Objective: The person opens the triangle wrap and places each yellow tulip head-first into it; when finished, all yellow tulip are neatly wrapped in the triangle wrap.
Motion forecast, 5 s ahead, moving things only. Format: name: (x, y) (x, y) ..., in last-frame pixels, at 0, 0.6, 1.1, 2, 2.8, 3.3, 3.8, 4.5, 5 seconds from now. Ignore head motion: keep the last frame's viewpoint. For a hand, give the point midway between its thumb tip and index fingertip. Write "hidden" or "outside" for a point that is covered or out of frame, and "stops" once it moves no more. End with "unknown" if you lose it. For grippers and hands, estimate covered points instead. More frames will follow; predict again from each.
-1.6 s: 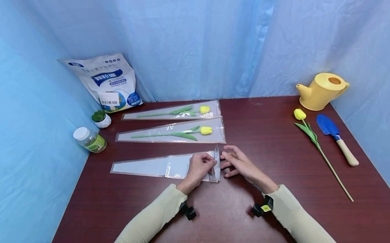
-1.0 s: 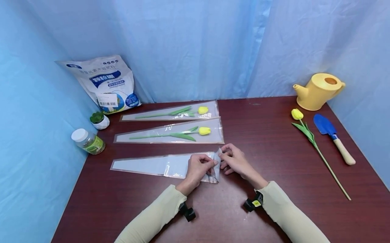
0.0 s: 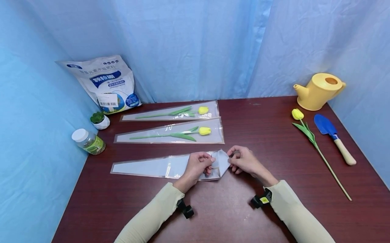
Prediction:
yellow tulip with green stem: (316, 146) (316, 146) (316, 146) (316, 146) (319, 148) (318, 147) (310, 143) (306, 143) (303, 146)
right hand: (231, 158) (230, 153) (277, 133) (322, 149) (325, 158) (322, 157) (308, 154) (299, 150) (293, 149)

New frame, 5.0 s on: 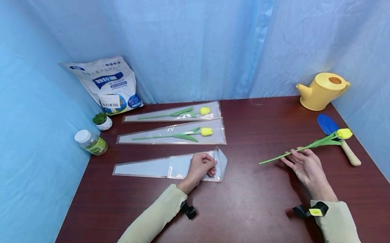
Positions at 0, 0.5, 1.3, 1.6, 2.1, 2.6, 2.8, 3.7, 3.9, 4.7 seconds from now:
yellow tulip with green stem: (306, 147) (299, 150) (282, 153) (283, 152) (278, 153) (271, 155) (274, 154) (263, 155) (265, 155) (249, 159)
left hand: (219, 162) (219, 162) (219, 162) (220, 162) (224, 159) (229, 159) stops
right hand: (296, 150) (285, 150) (264, 153) (264, 153) (260, 154) (253, 154) (258, 152) (262, 150) stops

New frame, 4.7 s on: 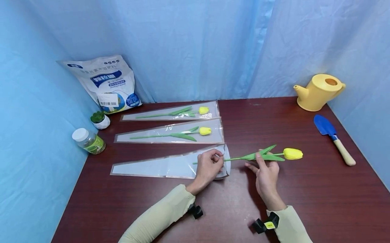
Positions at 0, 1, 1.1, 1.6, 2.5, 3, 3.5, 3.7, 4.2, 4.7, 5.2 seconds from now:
clear triangular flower wrap: (171, 167) (172, 166) (172, 166) (171, 168) (171, 167) (172, 167) (173, 166) (174, 166) (178, 166) (183, 166) (187, 163)
yellow tulip with green stem: (247, 158) (232, 159) (233, 160) (230, 161) (222, 161) (214, 161) (208, 163) (208, 163) (211, 163) (216, 162) (219, 160)
left hand: (226, 157) (227, 157) (227, 157) (228, 158) (227, 156) (228, 157) (231, 160) (233, 160) (226, 153) (212, 155) (205, 160)
right hand: (259, 150) (255, 151) (257, 152) (255, 154) (252, 156) (245, 158) (239, 160) (238, 160) (242, 160) (246, 158) (249, 157)

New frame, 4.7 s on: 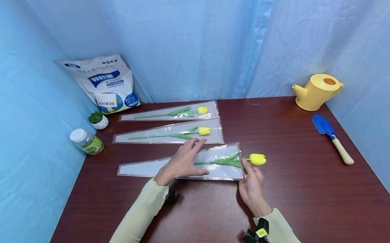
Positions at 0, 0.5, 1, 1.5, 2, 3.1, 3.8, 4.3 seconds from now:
clear triangular flower wrap: (182, 166) (186, 163) (187, 163) (188, 161) (186, 160) (188, 159) (187, 159) hidden
yellow tulip with green stem: (215, 162) (218, 160) (220, 160) (220, 160) (218, 158) (203, 160) (188, 162) hidden
left hand: (211, 155) (204, 160) (204, 157) stops
right hand: (245, 158) (248, 157) (250, 157) (250, 157) (264, 151) (254, 153) (244, 157) unknown

